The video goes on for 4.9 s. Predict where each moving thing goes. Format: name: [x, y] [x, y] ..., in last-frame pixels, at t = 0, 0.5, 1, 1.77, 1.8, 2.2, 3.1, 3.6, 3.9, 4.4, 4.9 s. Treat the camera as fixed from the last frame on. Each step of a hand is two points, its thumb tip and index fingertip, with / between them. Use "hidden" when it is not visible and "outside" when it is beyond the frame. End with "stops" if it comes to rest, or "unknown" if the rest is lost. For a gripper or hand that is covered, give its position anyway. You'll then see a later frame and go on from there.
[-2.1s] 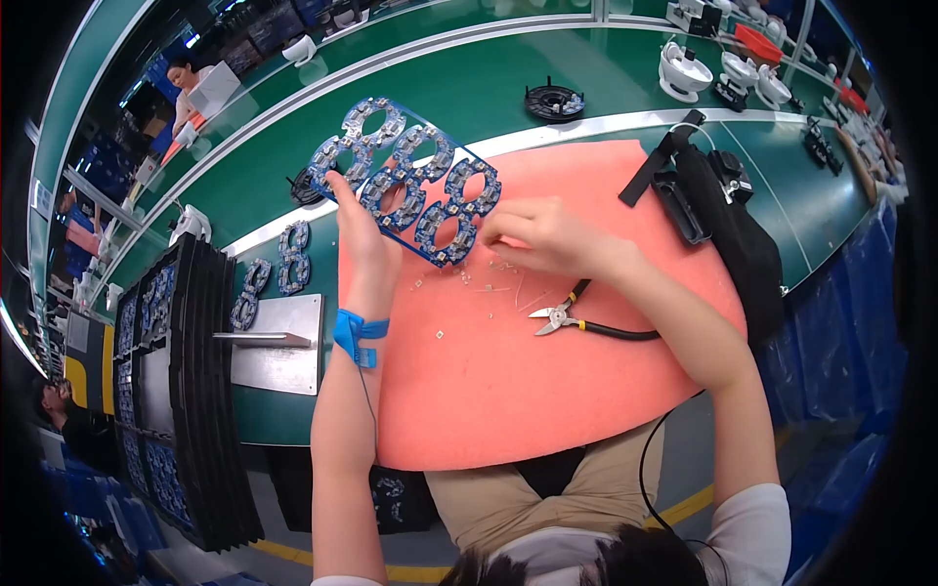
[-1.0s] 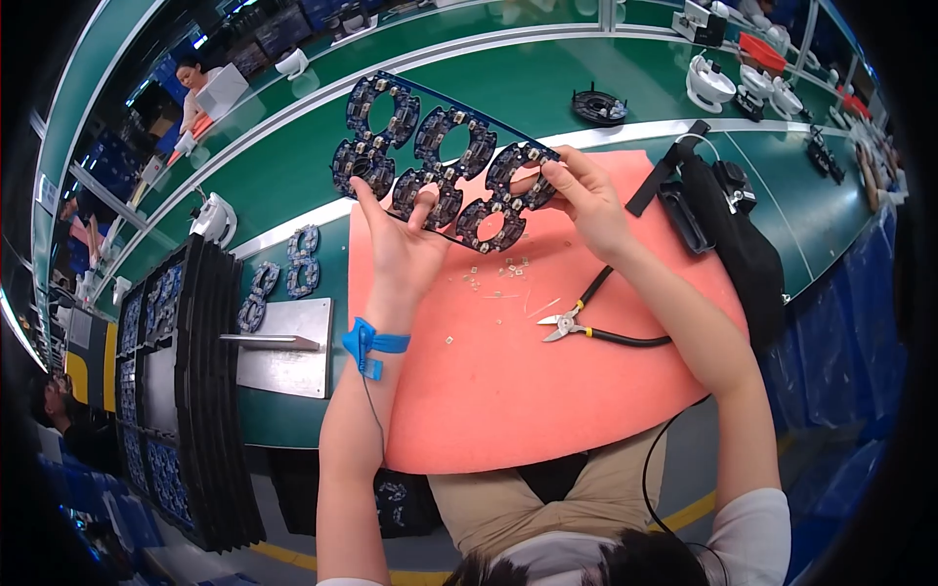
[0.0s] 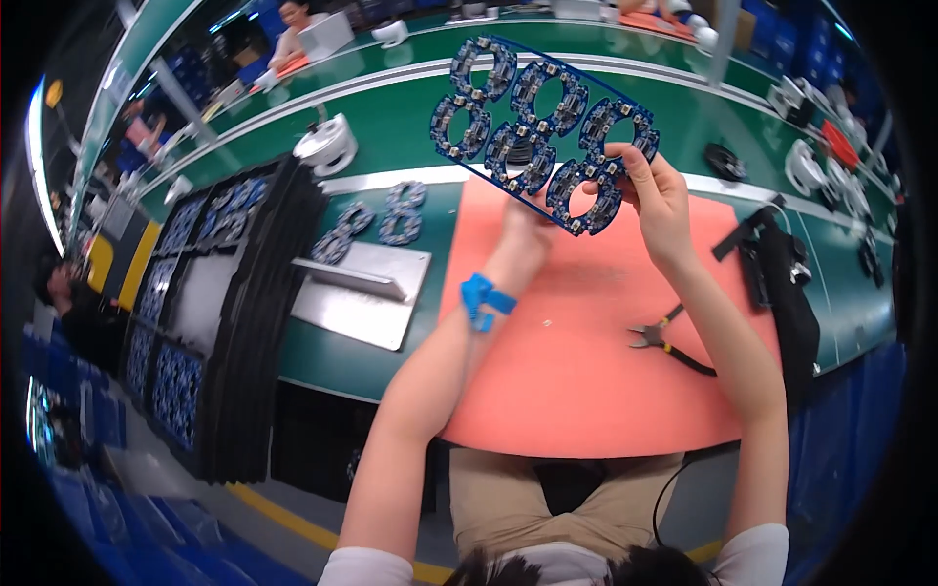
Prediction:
blue circuit board panel: [539, 135] [331, 224] [340, 235] [352, 236] [353, 236] [381, 253] [498, 143] [495, 153] [487, 154] [473, 155] [477, 162]
thin blue board edge strip: [501, 190] [337, 278] [345, 288] [352, 289] [353, 288] [359, 291] [359, 290] [343, 289] [355, 293] [645, 219] [596, 270]
left hand: [524, 161]/[555, 165] [604, 232]/[583, 248] [610, 251]/[589, 257] [614, 257]/[590, 263] [614, 257]/[589, 264] [612, 252]/[588, 264] [435, 160]/[465, 127] [479, 159]/[477, 143] [476, 166]/[471, 143] stops
right hand: [628, 150]/[599, 152] [380, 216]/[387, 229] [381, 223]/[399, 237] [396, 210]/[400, 233] [395, 210]/[400, 234] [421, 216]/[418, 239] [547, 123]/[540, 151] [395, 313]/[389, 296] [414, 317]/[410, 311] [686, 237]/[680, 226] [653, 284]/[641, 275]

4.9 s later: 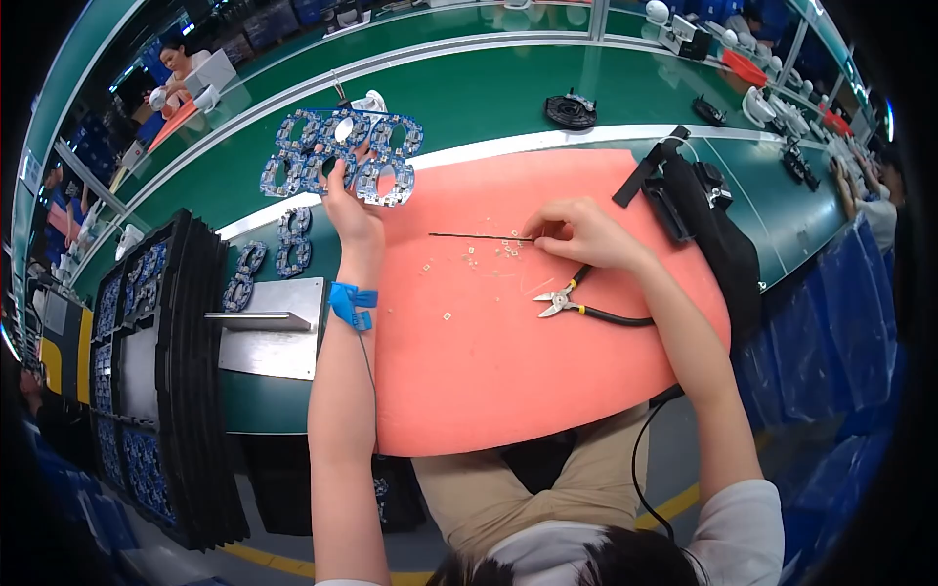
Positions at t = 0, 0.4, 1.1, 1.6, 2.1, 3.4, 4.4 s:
blue circuit board panel: [342, 155] [327, 155] [293, 179] [273, 199] [318, 186] [325, 187] [285, 173]
thin blue board edge strip: [481, 236] [504, 220] [438, 229] [382, 242] [482, 238] [473, 241] [382, 272]
left hand: [338, 163]/[327, 140] [329, 160]/[317, 141] [274, 183]/[292, 176] [260, 202]/[280, 186] [312, 181]/[331, 168] [321, 179]/[333, 170] [259, 180]/[275, 166]
right hand: [547, 238]/[532, 231] [559, 237]/[552, 229] [492, 221]/[479, 216] [425, 215]/[415, 217] [536, 228]/[527, 225] [519, 266]/[516, 259] [428, 252]/[419, 251]

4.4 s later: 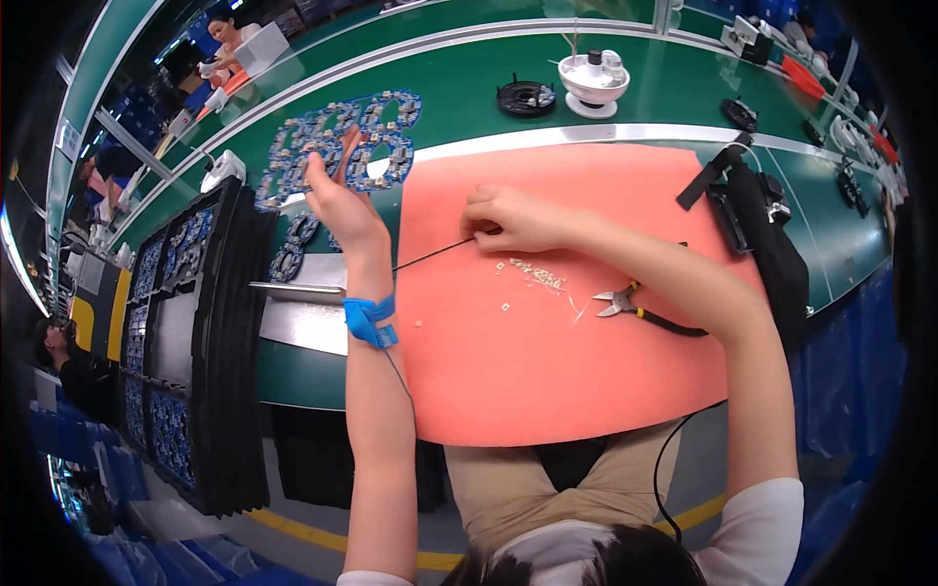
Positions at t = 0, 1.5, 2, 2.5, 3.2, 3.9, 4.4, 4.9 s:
blue circuit board panel: [339, 146] [459, 203] [460, 205] [450, 200] stops
thin blue board edge strip: [434, 253] [526, 284] stops
black and yellow cutters: [636, 303] [636, 303] [636, 303] [636, 303] [666, 194] [631, 164] [629, 162] [663, 200]
white round housing with wires: [594, 84] [638, 79] [637, 98] [613, 176] stops
left hand: [311, 153]/[328, 139] [432, 187]/[420, 186] [428, 189]/[409, 173] [531, 182]/[522, 167] [553, 153]/[542, 177] [553, 151]/[544, 173] [555, 152]/[546, 171] [528, 140]/[526, 164]
right hand: [484, 237]/[475, 235] [642, 110]/[639, 87] [658, 128]/[655, 115] [678, 318]/[665, 223] [694, 246]/[713, 190] [668, 205]/[667, 135] [660, 201]/[662, 143] [701, 241]/[712, 187]

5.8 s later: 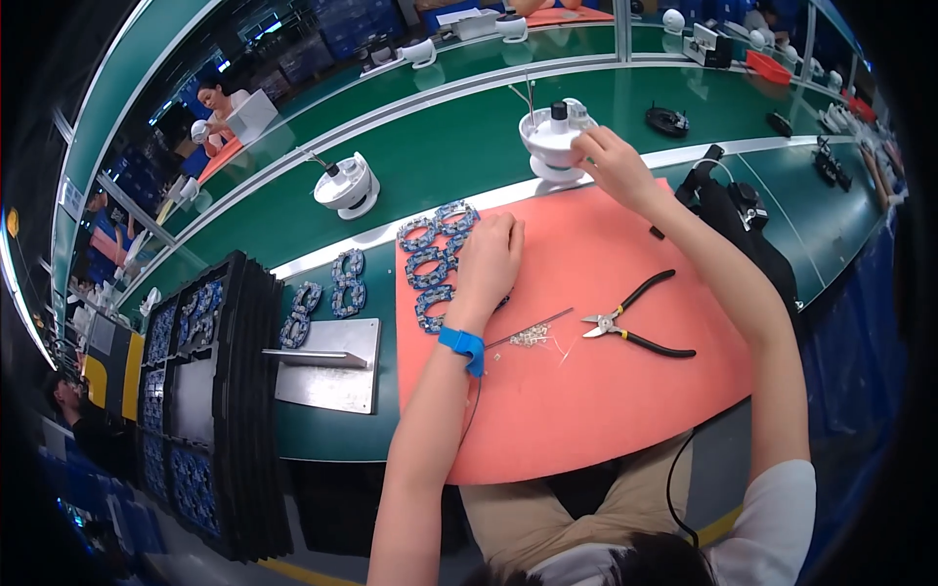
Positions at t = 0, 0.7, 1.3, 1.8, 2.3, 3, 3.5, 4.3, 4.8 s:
blue circuit board panel: [440, 264] [440, 264] [455, 265] [452, 263] [449, 262] [449, 264] [459, 263] [448, 263] [448, 263]
thin blue board edge strip: [525, 330] [525, 330] [505, 339] [507, 337] [508, 334] [527, 328] stops
black and yellow cutters: [621, 322] [621, 322] [621, 322] [621, 322] [621, 322] [621, 322] [626, 324] [532, 141] [519, 165]
white round housing with wires: [557, 142] [672, 118] stops
white round housing with wires: [346, 186] [346, 186] [346, 186] [346, 186] [346, 186] [346, 186] [346, 186] [346, 186] [501, 137]
left hand: [521, 224]/[510, 235] [547, 233]/[533, 248] [424, 240]/[395, 252] [421, 236]/[389, 247] [413, 223]/[388, 224] [410, 230]/[388, 233] [426, 243]/[400, 236] [533, 265]/[529, 260] [518, 263]/[519, 257]
right hand: [584, 164]/[585, 156] [570, 251]/[566, 243] [562, 310]/[558, 305] [564, 313]/[563, 308] [558, 312]/[553, 305] [560, 347]/[552, 336] [658, 371]/[644, 291] [550, 162]/[550, 138] [546, 154]/[528, 146]

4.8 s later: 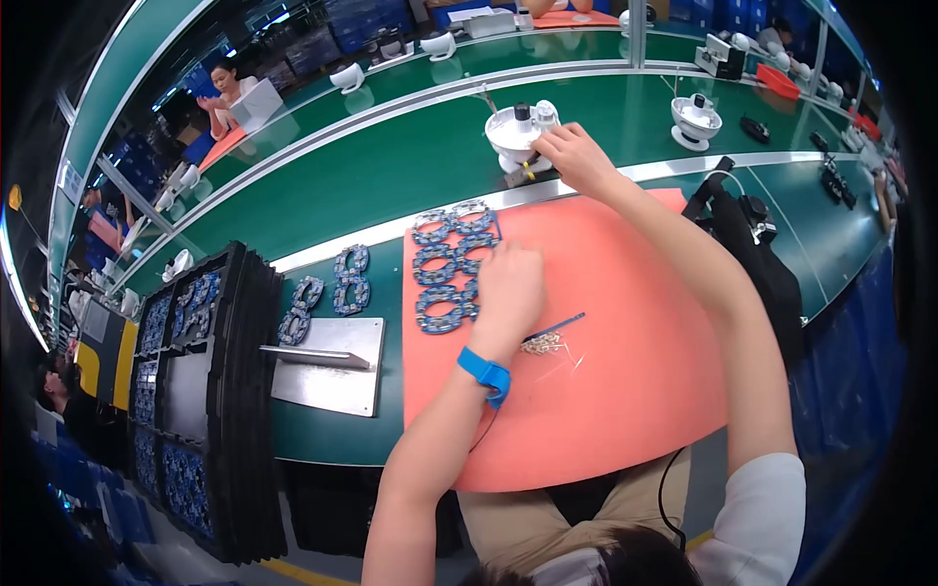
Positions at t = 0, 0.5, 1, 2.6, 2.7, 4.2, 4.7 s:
black and yellow cutters: [531, 167] [633, 331] [651, 193] [634, 211] [634, 211] [635, 203] [597, 135]
white round housing with wires: [520, 136] [633, 260] [625, 263] [625, 263] [625, 263] [616, 166] [589, 126]
left hand: [526, 267]/[527, 260] [569, 238]/[555, 273] [565, 224]/[561, 246] [574, 227]/[566, 245] [573, 227]/[566, 244] [528, 217]/[524, 238] [546, 322]/[533, 337]
right hand: [556, 157]/[539, 149] [662, 307]/[650, 292] [683, 199]/[669, 165] [662, 206]/[653, 183] [662, 206]/[653, 183] [638, 201]/[640, 185] [602, 150]/[603, 127]

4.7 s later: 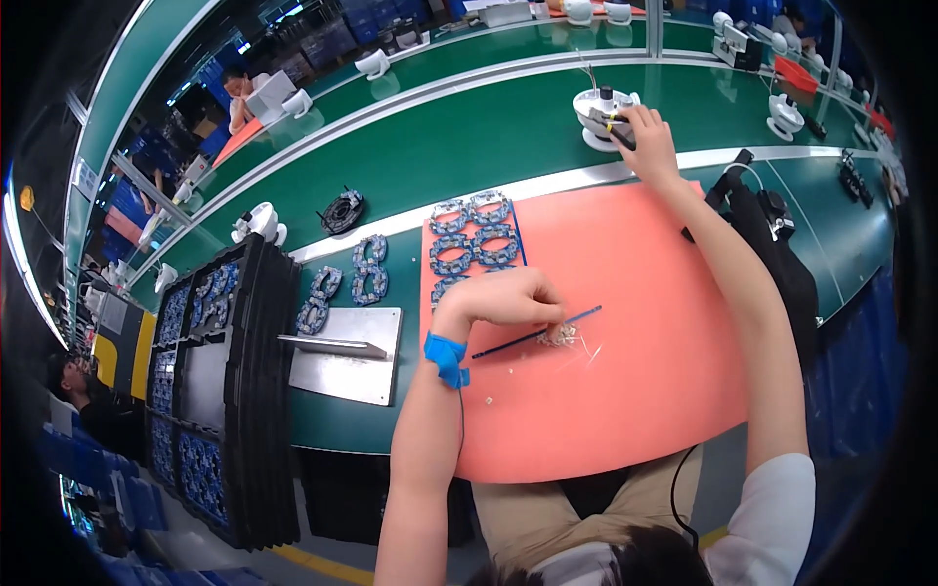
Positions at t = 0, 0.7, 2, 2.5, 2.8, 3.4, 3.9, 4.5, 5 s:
blue circuit board panel: [475, 243] [473, 254] [484, 232] [484, 176] [468, 185] [492, 205] [502, 205] [506, 210] [516, 218]
thin blue board edge strip: [533, 334] [533, 334] [533, 334] [533, 334] [533, 334] [512, 339] [526, 331] [549, 345] [551, 329]
black and yellow cutters: [614, 126] [616, 267] [604, 260] stops
white round housing with wires: [605, 117] [673, 121] stops
left hand: [562, 313]/[549, 328] [453, 241]/[416, 241] [450, 202]/[442, 200] [422, 193]/[429, 195] [405, 191]/[406, 197] [435, 194]/[433, 198] [443, 193]/[439, 197] [455, 190]/[451, 191] [477, 188]/[468, 190]
right hand: [619, 141]/[620, 119] [619, 279]/[614, 243] [524, 197]/[510, 204] [540, 193]/[526, 187] [566, 297]/[572, 290] [559, 330]/[564, 315] [573, 320]/[572, 308] [620, 326]/[610, 323] [598, 308]/[590, 302]

